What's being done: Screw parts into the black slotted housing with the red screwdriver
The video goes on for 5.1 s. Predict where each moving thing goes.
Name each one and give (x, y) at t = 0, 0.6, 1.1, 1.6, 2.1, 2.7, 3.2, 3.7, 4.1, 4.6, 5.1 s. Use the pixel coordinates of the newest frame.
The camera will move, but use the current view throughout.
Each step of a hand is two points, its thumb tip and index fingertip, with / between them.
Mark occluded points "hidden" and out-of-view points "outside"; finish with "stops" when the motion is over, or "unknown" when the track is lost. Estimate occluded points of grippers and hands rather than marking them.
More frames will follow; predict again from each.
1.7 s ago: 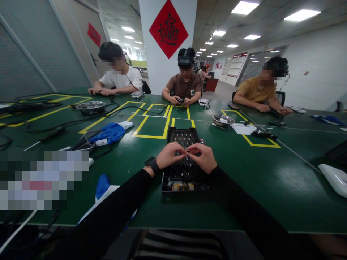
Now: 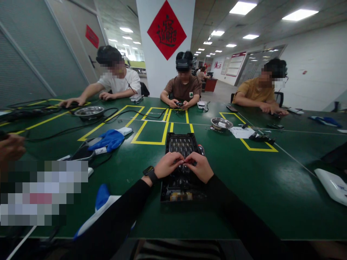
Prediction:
red and black screwdriver: (201, 149) (201, 149) (201, 149) (201, 149) (201, 149) (201, 149) (201, 149) (203, 160) (211, 154) (208, 149) (201, 150)
left hand: (184, 162)/(185, 162) (184, 162)/(183, 164) (182, 158)/(183, 160) (182, 158)/(183, 159) (182, 159)/(184, 160) (183, 160)/(184, 160) (183, 160)/(183, 159) (181, 160)/(183, 158) (180, 157)/(181, 156) (194, 168)/(195, 169) (192, 172)/(191, 174)
right hand: (186, 164)/(186, 163) (186, 163)/(186, 163) (191, 181)/(191, 181) (189, 189)/(189, 188) (187, 189)/(187, 188) (187, 188)/(189, 188) (188, 182)/(190, 180) (203, 161)/(209, 162) (214, 150)/(211, 156) (204, 151)/(202, 148) (201, 157)/(191, 153)

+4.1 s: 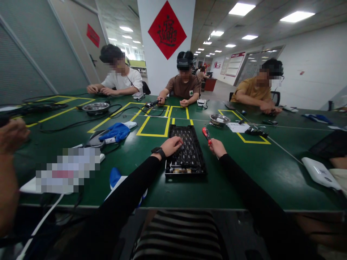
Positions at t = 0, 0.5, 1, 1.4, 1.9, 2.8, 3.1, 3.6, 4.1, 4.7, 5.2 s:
red and black screwdriver: (208, 139) (205, 126) (201, 130) stops
left hand: (181, 144)/(183, 144) (194, 150)/(195, 153) (192, 154)/(192, 157) stops
right hand: (212, 139)/(209, 145) (203, 135)/(201, 134) (200, 140)/(192, 138) (199, 142)/(194, 139) (197, 143)/(195, 139) (200, 141)/(192, 137) (197, 143)/(197, 139) (199, 142)/(195, 137) (201, 142)/(195, 137) (200, 142)/(195, 138) (197, 145)/(197, 138)

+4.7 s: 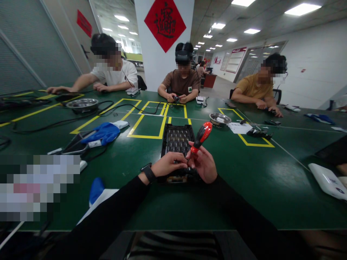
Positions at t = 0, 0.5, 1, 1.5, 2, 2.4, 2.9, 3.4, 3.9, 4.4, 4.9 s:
red and black screwdriver: (199, 141) (199, 142) (199, 140) (200, 141) (215, 137) (210, 146) (205, 148) (210, 147) (213, 146) (219, 143) (203, 147)
left hand: (187, 167)/(189, 167) (188, 167)/(190, 167) (188, 167)/(189, 167) (188, 167)/(189, 167) (184, 154)/(189, 152) (176, 144)/(178, 148) (175, 144)/(174, 147) (177, 146)/(175, 145) (180, 150)/(182, 147) (182, 152)/(184, 150) (183, 157)/(186, 149)
right hand: (198, 151)/(192, 145) (195, 154)/(195, 145) (198, 150)/(192, 145) (201, 150)/(192, 143) (209, 143)/(208, 143) (201, 146)/(202, 144) (199, 148)/(198, 146) (207, 146)/(206, 145) (213, 145)/(211, 144) (216, 139)/(212, 142) (201, 150)/(206, 148)

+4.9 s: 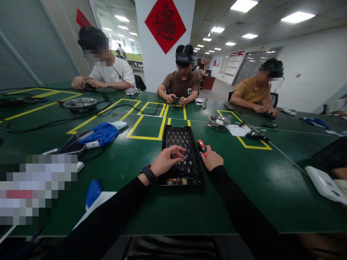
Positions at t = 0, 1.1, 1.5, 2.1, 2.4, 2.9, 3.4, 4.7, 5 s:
right hand: (201, 153)/(206, 150) (185, 160)/(183, 158) (187, 160)/(187, 160) (188, 177)/(188, 178) (187, 176)/(188, 178) (187, 179)/(188, 179) (187, 177)/(187, 177) (186, 177)/(187, 177) (198, 153)/(201, 153)

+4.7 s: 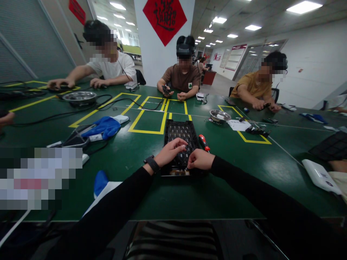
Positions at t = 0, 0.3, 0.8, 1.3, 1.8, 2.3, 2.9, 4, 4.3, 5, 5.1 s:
red and black screwdriver: (205, 145) (205, 145) (215, 130) (205, 132) (207, 136) (207, 135) (202, 138) (201, 142) (204, 144) stops
left hand: (185, 146)/(188, 145) (186, 147)/(188, 146) (192, 156)/(191, 154) (194, 163)/(193, 164) stops
right hand: (189, 168)/(190, 168) (200, 145)/(203, 146) (215, 133)/(208, 136) (206, 139)/(194, 136) (207, 144)/(196, 139) (209, 140)/(195, 138) (204, 139)/(197, 137) (201, 145)/(197, 141) (205, 143)/(196, 142) (201, 145)/(196, 143) (204, 144)/(195, 141)

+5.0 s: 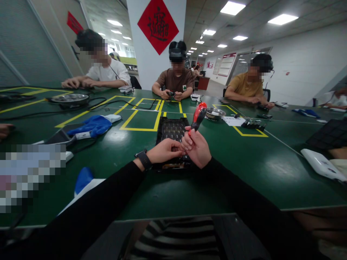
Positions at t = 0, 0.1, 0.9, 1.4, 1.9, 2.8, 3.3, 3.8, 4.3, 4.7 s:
right hand: (193, 131)/(187, 129) (195, 130)/(186, 126) (193, 131)/(184, 126) (190, 133)/(189, 130) (192, 131)/(189, 128) (187, 134)/(188, 129) (188, 136)/(188, 132) (192, 133)/(185, 129) stops

